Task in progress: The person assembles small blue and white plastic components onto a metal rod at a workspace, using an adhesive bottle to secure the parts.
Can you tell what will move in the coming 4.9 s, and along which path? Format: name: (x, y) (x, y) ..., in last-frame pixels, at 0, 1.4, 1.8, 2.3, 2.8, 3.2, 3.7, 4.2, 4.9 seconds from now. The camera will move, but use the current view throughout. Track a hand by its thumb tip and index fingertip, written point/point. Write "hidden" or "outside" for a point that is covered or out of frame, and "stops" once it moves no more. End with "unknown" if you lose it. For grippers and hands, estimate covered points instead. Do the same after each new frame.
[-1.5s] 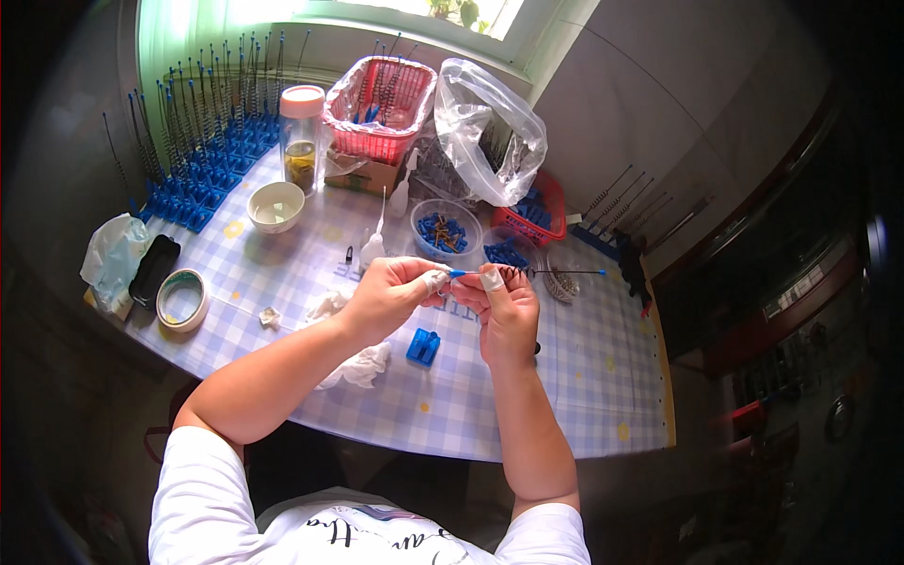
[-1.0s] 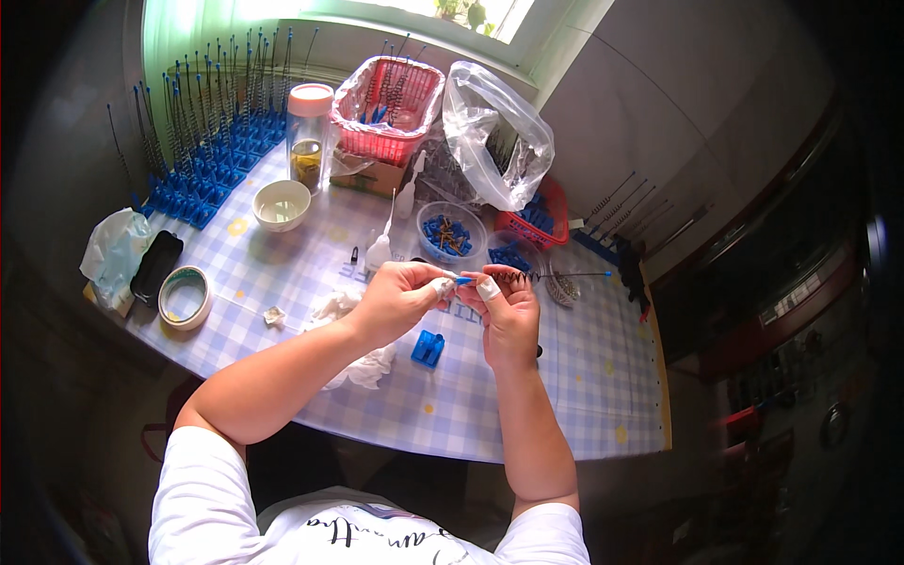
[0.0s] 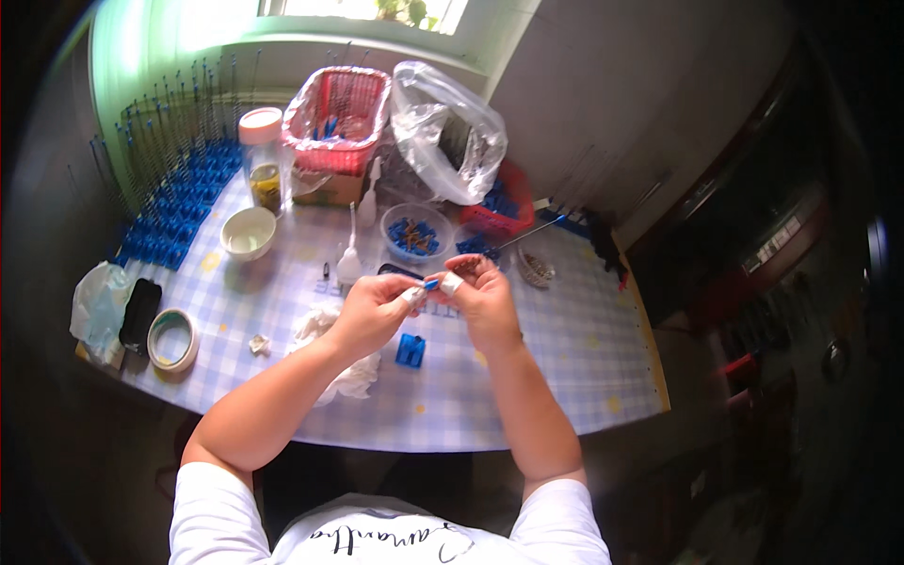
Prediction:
metal rod with spring and blue ends: (494, 250) (513, 278) (522, 280) (527, 280) (530, 280) (520, 281) stops
small blue plastic cap: (427, 287) (434, 322) (446, 325) (451, 331) stops
left hand: (422, 294)/(428, 291) (422, 337)/(428, 326) (445, 338)/(449, 329) (446, 343)/(446, 339) (445, 343)/(448, 337) stops
right hand: (446, 277)/(452, 265) (470, 308)/(475, 291) (476, 309)/(483, 292) (477, 312)/(484, 294) (478, 315)/(484, 298) (472, 316)/(478, 302) (473, 314)/(478, 302) (472, 322)/(470, 305) (466, 331)/(458, 317)

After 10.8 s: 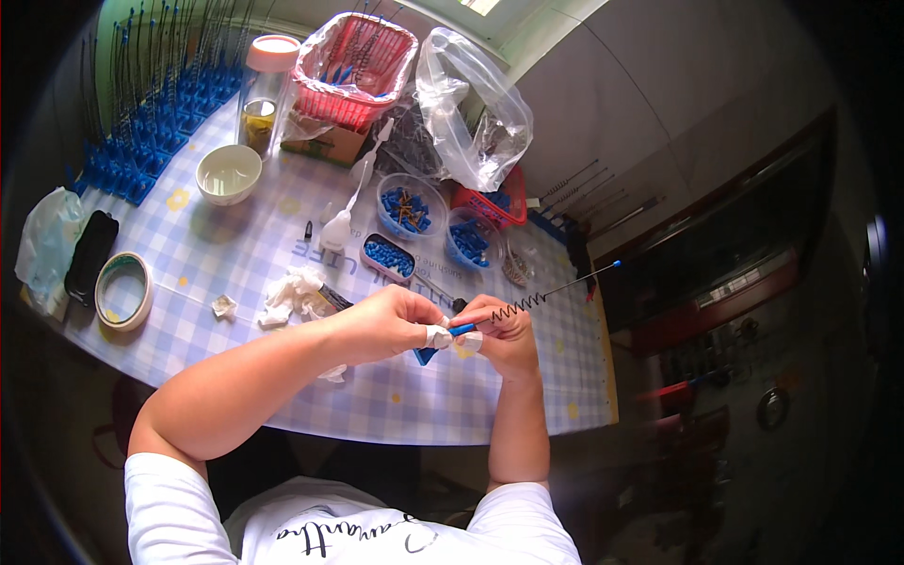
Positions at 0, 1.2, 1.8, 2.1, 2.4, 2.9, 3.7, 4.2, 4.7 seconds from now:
metal rod with spring and blue ends: (535, 299) (526, 285) (531, 293) (521, 306) (530, 337) (496, 361) (488, 359) stops
small blue plastic cap: (453, 332) (392, 318) (439, 301) (433, 303) hidden hidden hidden hidden hidden
left hand: (449, 345)/(447, 341) (393, 332)/(399, 320) (422, 313)/(432, 301) (412, 305)/(429, 300) (415, 327)/(433, 324) (408, 330)/(430, 320) (399, 308)/(414, 296) (397, 302)/(409, 291) (386, 307)/(398, 294)
right hand: (457, 341)/(454, 321) (453, 314)/(450, 303) (459, 306)/(451, 292) (460, 344)/(462, 334) (463, 337)/(461, 321) (451, 355)/(447, 344) (455, 367)/(445, 351) stops

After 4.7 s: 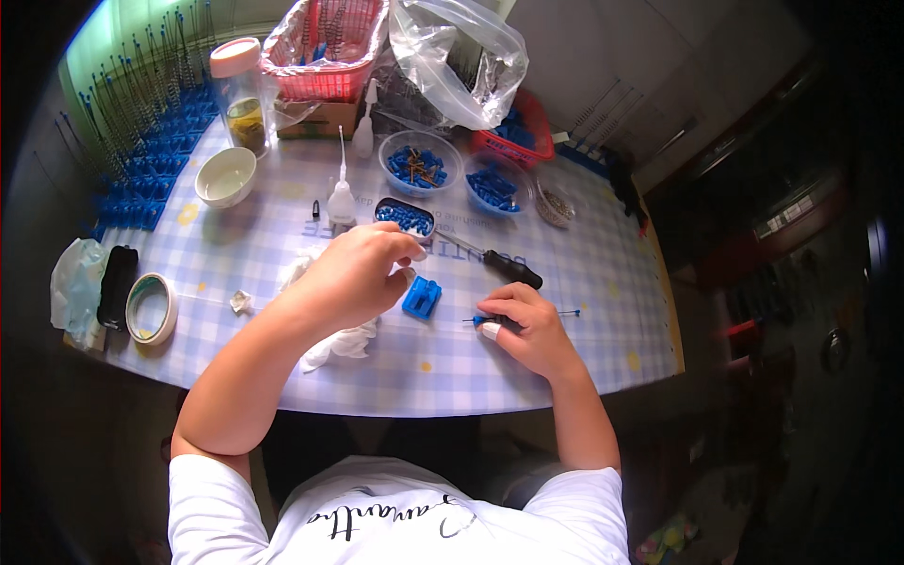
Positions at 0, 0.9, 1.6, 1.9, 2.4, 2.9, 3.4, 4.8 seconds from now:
small blue plastic cap: hidden (442, 263) (461, 264) (401, 265) (347, 238) (374, 251) (433, 269) (435, 276)
white glue bottle with long nozzle: (340, 201) (340, 201) (340, 201) (340, 201) (345, 195) (469, 219) (539, 256) (524, 221)
left hand: (402, 273)/(414, 256) (423, 280)/(435, 266) (438, 285)/(455, 262) (392, 280)/(400, 265) (346, 256)/(349, 243) (374, 270)/(376, 261) (423, 288)/(428, 279) (414, 293)/(422, 276)
right hand: (490, 330)/(484, 310) (497, 301)/(490, 283) (500, 250)/(494, 231) (418, 224)/(417, 203) (346, 215)/(357, 194) (475, 234)/(469, 208) (559, 262)/(546, 243) (554, 211)/(546, 197)

